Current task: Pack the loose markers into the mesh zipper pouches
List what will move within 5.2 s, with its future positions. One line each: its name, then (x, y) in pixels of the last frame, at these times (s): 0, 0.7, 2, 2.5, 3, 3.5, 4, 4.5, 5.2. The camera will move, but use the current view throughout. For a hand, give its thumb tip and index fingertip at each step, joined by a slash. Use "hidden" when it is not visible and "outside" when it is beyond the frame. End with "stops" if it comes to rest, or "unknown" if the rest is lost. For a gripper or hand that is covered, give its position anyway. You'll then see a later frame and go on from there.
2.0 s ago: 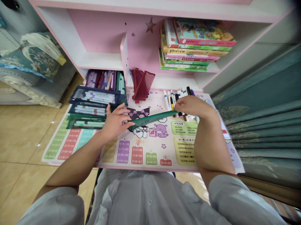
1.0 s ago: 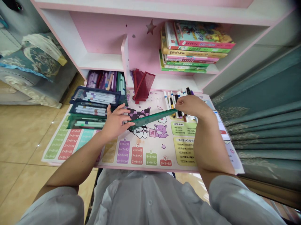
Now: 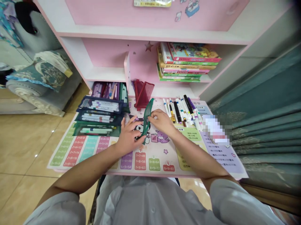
green mesh zipper pouch: (147, 119) (152, 122) stops
white marker with light blue cap: (166, 108) (166, 103) (154, 123) (151, 124) (151, 127) (151, 127) (151, 127) (151, 127) hidden
slim white marker: hidden hidden (170, 104) (170, 104) (170, 104) (168, 104) (166, 104) (153, 120) (150, 127)
left hand: (144, 135)/(138, 141) (148, 119)/(145, 126) stops
right hand: (148, 118)/(152, 121) (159, 111)/(161, 116) (151, 124)/(154, 128) (150, 127)/(151, 127) (167, 108)/(167, 109) (168, 110)/(169, 109) (166, 109)/(165, 110) (155, 125)/(155, 128) (151, 119)/(154, 122)

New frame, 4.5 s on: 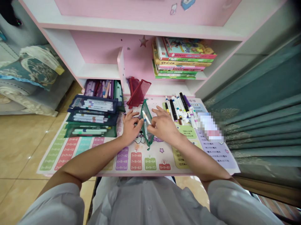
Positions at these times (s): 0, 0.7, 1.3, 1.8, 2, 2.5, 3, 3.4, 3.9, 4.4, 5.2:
slim white marker: (148, 121) (146, 126) (145, 126) (145, 126) (145, 126) hidden hidden hidden hidden hidden hidden
yellow marker with black cap: (168, 109) (168, 109) (167, 110) (166, 110) (162, 109) (147, 125) stops
white marker with blue band: hidden hidden hidden hidden (166, 104) (166, 104) (166, 104) (166, 103) (164, 105) (154, 108) (146, 123)
right hand: (150, 125)/(151, 128) (147, 119)/(150, 121) (170, 110)/(172, 109) (165, 112)/(168, 109) (161, 111)/(162, 112) (146, 123)/(147, 125) (147, 117)/(149, 118) (165, 107)/(167, 106) (164, 110)/(165, 108) (155, 115)/(157, 119) (146, 125)/(148, 127)

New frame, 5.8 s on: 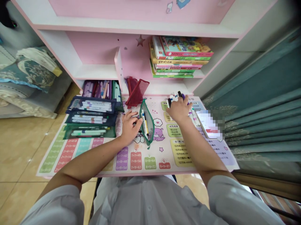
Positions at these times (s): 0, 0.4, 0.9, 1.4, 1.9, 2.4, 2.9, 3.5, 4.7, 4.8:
thick black marker: (170, 105) (169, 108) (169, 107) (159, 110) (146, 120) stops
white marker with green tip: hidden hidden hidden hidden (152, 104) (152, 104) (152, 104) (153, 106) (144, 123) (144, 123)
right hand: (169, 108)/(171, 106) (171, 108)/(174, 106) (168, 108)/(172, 106) (160, 111)/(161, 113) (146, 120)/(149, 123) (145, 120)/(148, 123) (154, 108)/(155, 110) (153, 112)/(155, 112) (146, 116)/(150, 116) (150, 111)/(153, 111)

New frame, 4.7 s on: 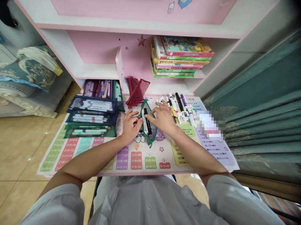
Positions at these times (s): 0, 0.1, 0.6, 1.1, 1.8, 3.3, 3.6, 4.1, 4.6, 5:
white marker with printed barrel: (157, 103) (157, 103) (158, 105) (156, 106) (146, 122) (146, 124) hidden hidden hidden hidden
white marker with dark band: hidden hidden hidden hidden (161, 104) (152, 120) (149, 122) stops
right hand: (147, 115)/(151, 116) (150, 111)/(154, 111) (157, 111)/(159, 109) (156, 111)/(157, 113) (144, 121)/(148, 124) (151, 118)/(153, 121) (147, 121)/(150, 124) (158, 109)/(158, 110) (162, 110)/(164, 107) (161, 109)/(161, 110)

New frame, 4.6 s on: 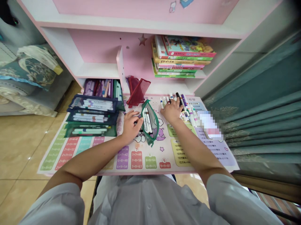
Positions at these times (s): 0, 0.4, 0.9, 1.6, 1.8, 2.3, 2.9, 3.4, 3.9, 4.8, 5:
green mesh zipper pouch: (150, 123) (151, 123) (149, 123) (150, 123) (148, 123) (138, 129) (142, 122) (146, 116) (142, 117) stops
white marker with teal band: (162, 105) (162, 103) (149, 120) (147, 123) (147, 123) hidden hidden hidden hidden hidden hidden
left hand: (142, 118)/(140, 124) (142, 118)/(140, 125) (142, 118)/(139, 125) (141, 118)/(139, 124) (142, 118)/(141, 122) (143, 124)/(143, 125) (138, 120)/(140, 122) (140, 115)/(142, 114) (166, 115)/(161, 118) (160, 114)/(160, 119) (159, 114)/(159, 119)
right hand: (162, 109)/(164, 107) (161, 109)/(162, 110) (149, 121)/(152, 124) (164, 119)/(151, 115) (158, 119)/(149, 121) (147, 126)/(146, 127) (151, 122)/(149, 109) (160, 117)/(161, 118) (163, 116)/(161, 118) stops

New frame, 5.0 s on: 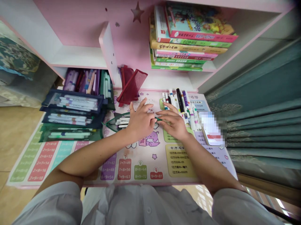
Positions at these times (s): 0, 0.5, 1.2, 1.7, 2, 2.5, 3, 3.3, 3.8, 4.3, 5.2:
green mesh zipper pouch: (131, 121) (131, 121) (132, 121) (133, 122) (133, 122) (134, 121) (134, 121) (134, 121) (135, 121) stops
left hand: (153, 118)/(153, 124) (152, 118)/(151, 124) (150, 120)/(148, 126) (149, 120)/(148, 125) (149, 120)/(147, 125) (147, 120)/(146, 124) (146, 120)/(144, 124) (144, 119)/(143, 124) (142, 119)/(140, 124) (140, 118)/(138, 124) (136, 117)/(134, 123)

